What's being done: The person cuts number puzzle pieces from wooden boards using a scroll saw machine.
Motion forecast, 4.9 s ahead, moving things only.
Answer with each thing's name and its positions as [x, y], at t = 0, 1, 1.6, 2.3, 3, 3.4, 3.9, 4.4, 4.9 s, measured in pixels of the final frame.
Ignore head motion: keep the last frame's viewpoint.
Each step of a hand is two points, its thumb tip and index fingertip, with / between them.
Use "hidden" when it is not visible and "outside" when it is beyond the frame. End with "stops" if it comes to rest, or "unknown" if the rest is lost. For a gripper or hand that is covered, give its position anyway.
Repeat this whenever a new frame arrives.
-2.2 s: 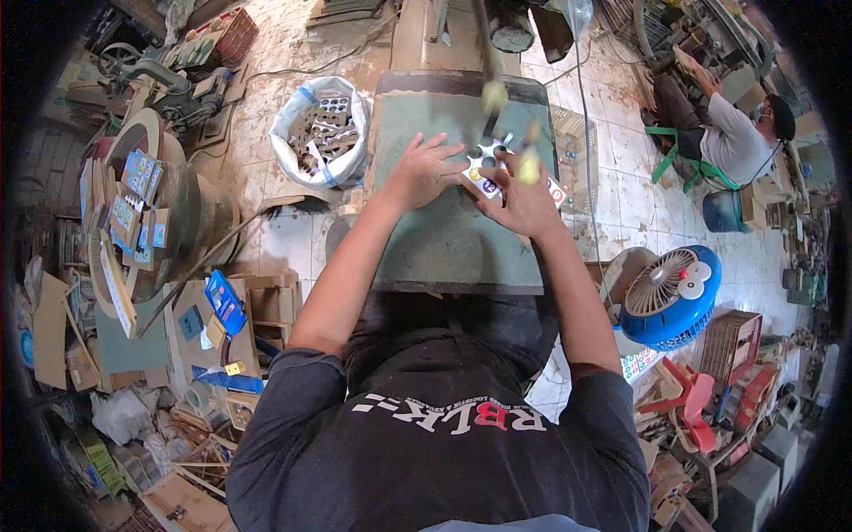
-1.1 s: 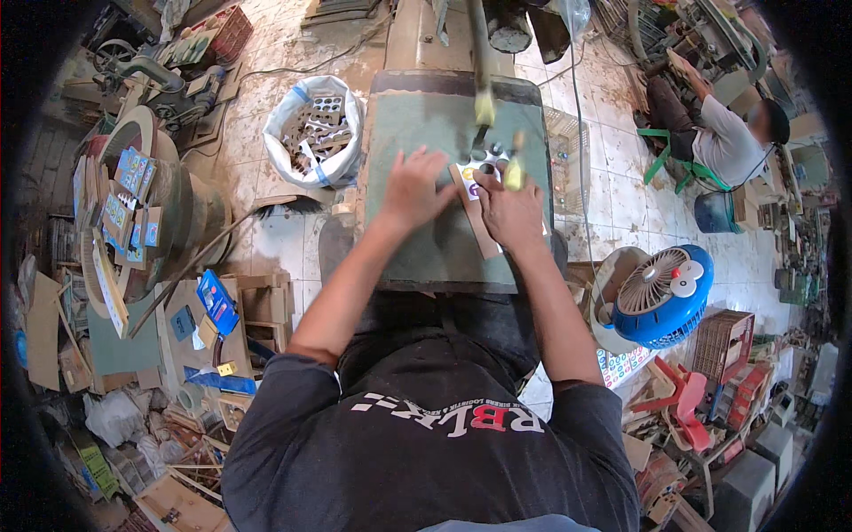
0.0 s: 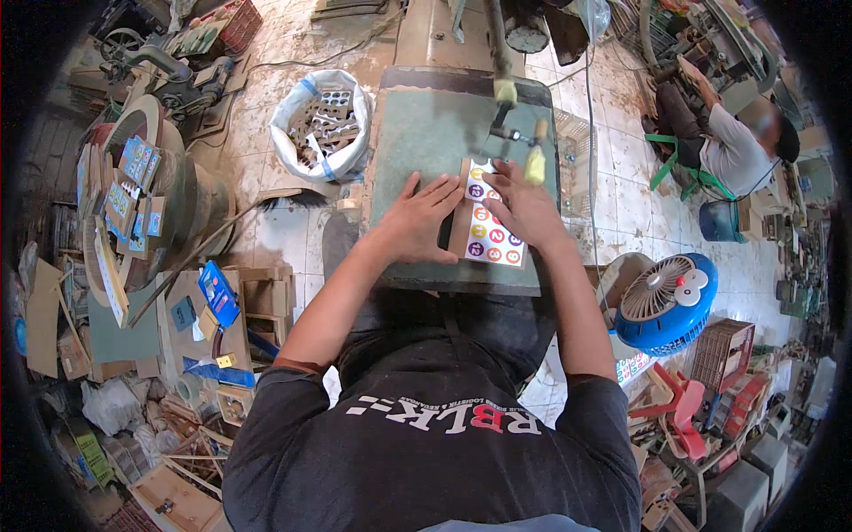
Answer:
wooden board with colorful number circles: [489, 214] [473, 218] [458, 218] [451, 213] [449, 208] [446, 200] [442, 192] [443, 188] [441, 183]
left hand: [450, 260]/[457, 188] [434, 259]/[448, 190] [473, 264]/[456, 202] [447, 259]/[448, 194] [449, 251]/[442, 190] [435, 239]/[439, 183] [426, 233]/[439, 179] [433, 230]/[437, 175] [423, 220]/[438, 168]
right hand: [488, 200]/[488, 177] [480, 203]/[485, 182] [477, 202]/[483, 181] [472, 202]/[482, 183] [483, 228]/[484, 181] [472, 228]/[482, 178] stops

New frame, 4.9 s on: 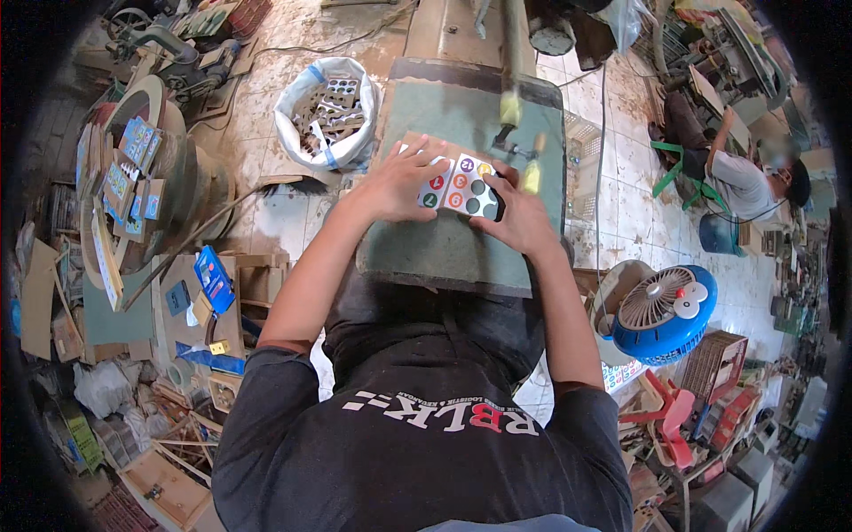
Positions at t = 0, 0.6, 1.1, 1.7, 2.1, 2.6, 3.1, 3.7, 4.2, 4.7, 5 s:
wooden board with colorful number circles: [446, 178] [446, 172] [447, 172] [445, 164] [442, 159] [441, 153] [448, 147] stops
left hand: [426, 214]/[444, 163] [426, 199]/[448, 155] [426, 200]/[447, 155] [424, 190]/[449, 155] [428, 187]/[437, 149] [457, 204]/[444, 172] [447, 192]/[441, 182] [443, 183]/[439, 173] [442, 180]/[436, 171] [426, 180]/[423, 172] [428, 183]/[422, 166]
right hand: [478, 226]/[487, 182] [477, 228]/[488, 179] [476, 227]/[485, 180] [466, 223]/[484, 181] [461, 219]/[485, 178] [480, 199]/[484, 175] [479, 195]/[484, 174] [472, 192]/[482, 174] [475, 189]/[494, 151] [525, 182]/[532, 168] [567, 205]/[569, 202]

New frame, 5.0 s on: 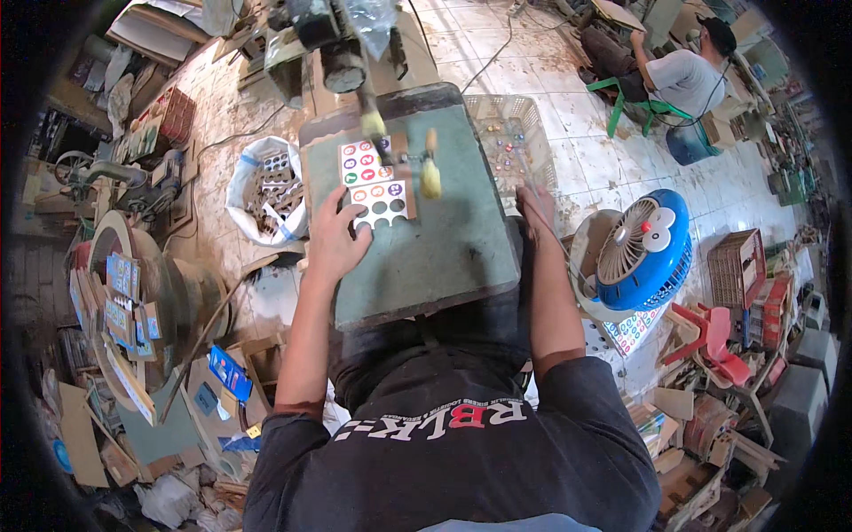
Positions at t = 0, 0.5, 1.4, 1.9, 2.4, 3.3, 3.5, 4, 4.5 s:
wooden board with colorful number circles: [377, 182] [397, 169] [426, 162] [424, 161] [415, 154] [453, 152] [454, 209] [439, 203] [433, 189]
left hand: [369, 225]/[358, 212] [374, 211]/[367, 180] [380, 183]/[404, 167] [381, 180]/[403, 165] [379, 175]/[397, 160] [315, 213]/[312, 204] [365, 232]/[362, 225] [394, 208]/[391, 211] [395, 207]/[390, 210]
right hand: [519, 186]/[520, 182] [530, 237]/[529, 234] [447, 186]/[449, 161] [447, 181]/[444, 160] [436, 172]/[441, 156] [438, 192]/[457, 145] [445, 246]/[459, 191] [423, 241]/[435, 192] [430, 231]/[431, 181]

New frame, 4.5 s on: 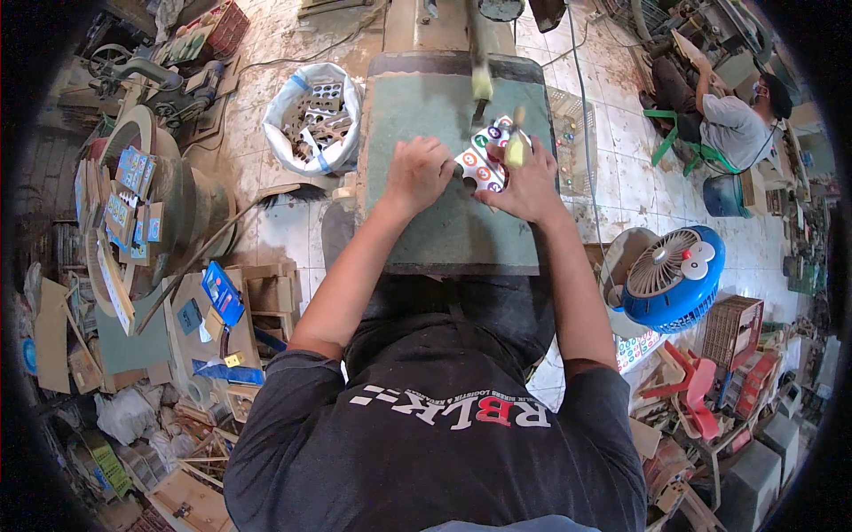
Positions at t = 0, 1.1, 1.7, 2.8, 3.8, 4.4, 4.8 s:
wooden board with colorful number circles: [493, 157] [490, 138] [495, 143] [494, 146] [497, 162] [497, 168] [495, 174]
left hand: [450, 163]/[444, 165] [461, 170]/[455, 168] [458, 169]/[451, 166] [454, 161]/[449, 161] [461, 171]/[453, 153] [458, 172]/[454, 149] [453, 169]/[453, 145]
right hand: [478, 197]/[493, 149] [486, 178]/[481, 126] [483, 184]/[484, 134] [473, 179]/[491, 140] [481, 213]/[494, 159] [475, 221]/[483, 164] [466, 218]/[479, 166]

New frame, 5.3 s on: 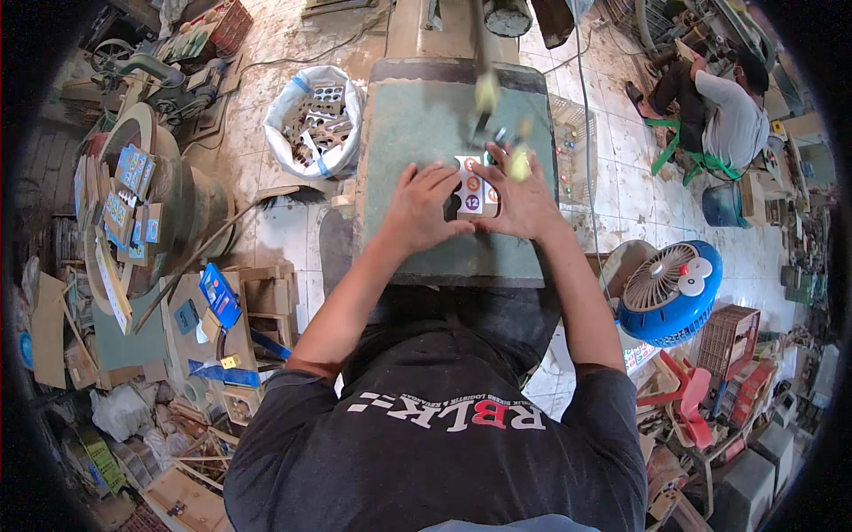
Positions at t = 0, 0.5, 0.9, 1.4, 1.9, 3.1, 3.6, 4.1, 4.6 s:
wooden board with colorful number circles: [490, 189] [484, 190] [481, 190] [476, 195] [472, 198] [458, 195] [456, 191] [451, 191] [447, 187]
left hand: [462, 216]/[457, 171] [451, 221]/[453, 170] [441, 218]/[451, 170] [431, 213]/[454, 165] [463, 240]/[452, 183] [433, 236]/[440, 171] [436, 232]/[440, 179] [423, 232]/[438, 177] [414, 224]/[435, 169]
right hand: [477, 226]/[474, 164] [460, 225]/[473, 166] [463, 213]/[479, 164] [471, 199]/[479, 166] [463, 198]/[475, 168] [473, 221]/[475, 168] [468, 237]/[476, 163] [469, 244]/[476, 168] [457, 238]/[472, 168]

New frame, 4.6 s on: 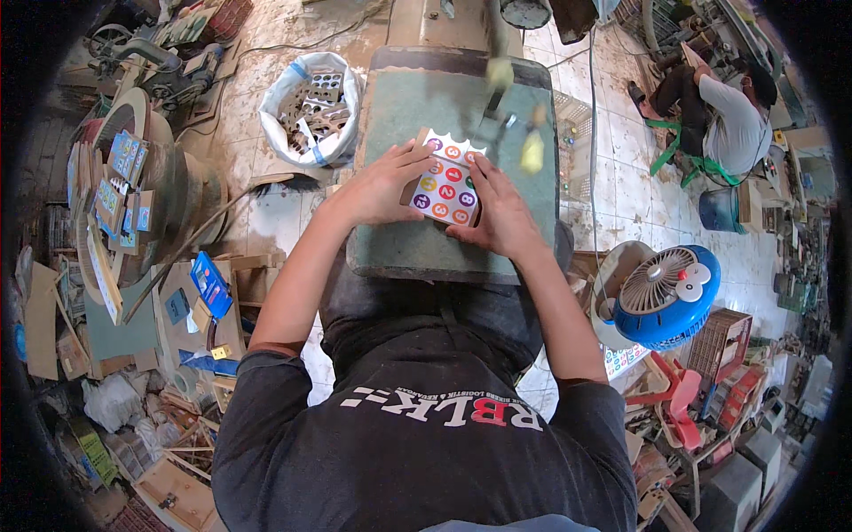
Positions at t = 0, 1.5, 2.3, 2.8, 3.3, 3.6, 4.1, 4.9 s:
wooden board with colorful number circles: [446, 180] [435, 165] [430, 157] [432, 153] [435, 147] [438, 143] [443, 140] [446, 133]
left hand: [412, 216]/[435, 161] [445, 213]/[428, 164] [431, 202]/[430, 154] [437, 194]/[429, 148] [429, 188]/[430, 145] [427, 182]/[432, 141] [424, 179]/[435, 138] [438, 169]/[437, 129]
right hand: [454, 232]/[473, 162] [468, 198]/[471, 161] [469, 186]/[472, 161] [478, 170]/[472, 160] stops

